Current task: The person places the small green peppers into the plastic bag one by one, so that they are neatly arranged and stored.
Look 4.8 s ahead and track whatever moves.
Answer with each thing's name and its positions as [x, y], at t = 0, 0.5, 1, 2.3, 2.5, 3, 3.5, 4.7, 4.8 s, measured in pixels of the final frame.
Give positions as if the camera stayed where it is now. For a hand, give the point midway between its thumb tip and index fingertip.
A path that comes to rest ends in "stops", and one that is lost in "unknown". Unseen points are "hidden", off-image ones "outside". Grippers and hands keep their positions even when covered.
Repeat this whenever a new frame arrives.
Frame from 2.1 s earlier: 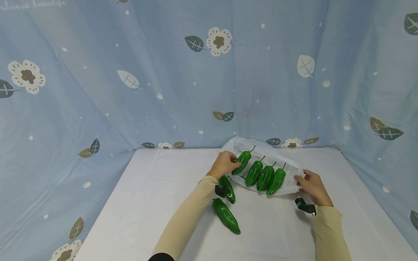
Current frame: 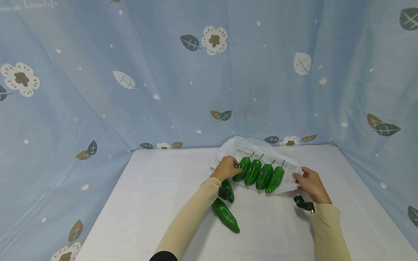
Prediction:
left hand: [239, 169] [241, 170] [243, 171] [237, 163] [233, 162] [223, 164] [213, 168] [203, 195] [204, 198]

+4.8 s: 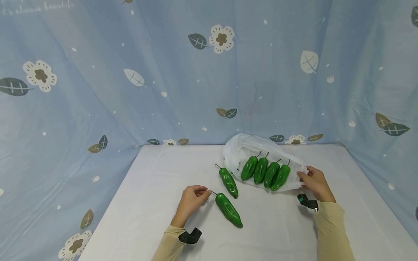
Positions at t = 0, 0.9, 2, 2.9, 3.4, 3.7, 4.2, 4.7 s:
left hand: [208, 193] [216, 202] [226, 202] [230, 204] [229, 209] [225, 208] [226, 210] [221, 208]

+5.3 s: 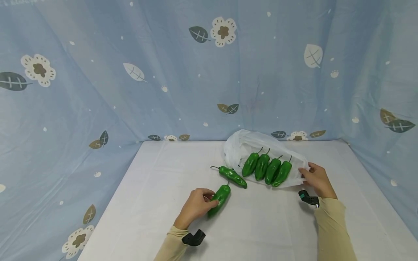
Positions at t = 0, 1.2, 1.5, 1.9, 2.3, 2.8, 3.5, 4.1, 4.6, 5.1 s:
small green pepper: [219, 199] [214, 186] [215, 181] [215, 175] [216, 174] [220, 168] [227, 158] [233, 156] [237, 153] [241, 153]
left hand: [216, 201] [209, 188] [210, 183] [210, 177] [212, 175] [215, 170] [223, 159] [229, 156] [234, 154] [238, 154]

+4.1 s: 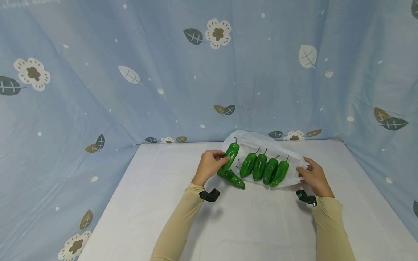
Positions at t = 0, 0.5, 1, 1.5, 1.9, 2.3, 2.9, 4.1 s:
small green pepper: [230, 157] [234, 154] [238, 154] [239, 156] [240, 158] [241, 159] [243, 161] [244, 162]
left hand: [227, 157] [232, 155] [235, 154] [236, 157] [237, 158] [238, 159] [240, 161] [243, 164]

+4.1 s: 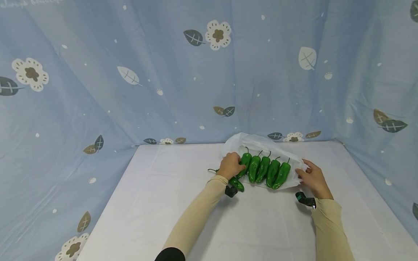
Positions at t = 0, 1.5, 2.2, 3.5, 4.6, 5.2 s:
left hand: [243, 165] [234, 158] [221, 160] [214, 176] [221, 174] [226, 177]

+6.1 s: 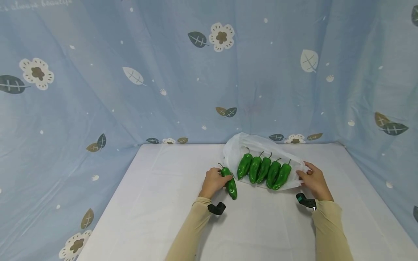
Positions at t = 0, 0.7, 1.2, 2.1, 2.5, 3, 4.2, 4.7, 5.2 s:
small green pepper: [230, 183] [226, 182] [220, 180] [219, 168] [221, 164] [225, 160] [232, 158] stops
left hand: [227, 178] [221, 176] [216, 173] [216, 161] [219, 156] [224, 153] [233, 152] [234, 153] [236, 155]

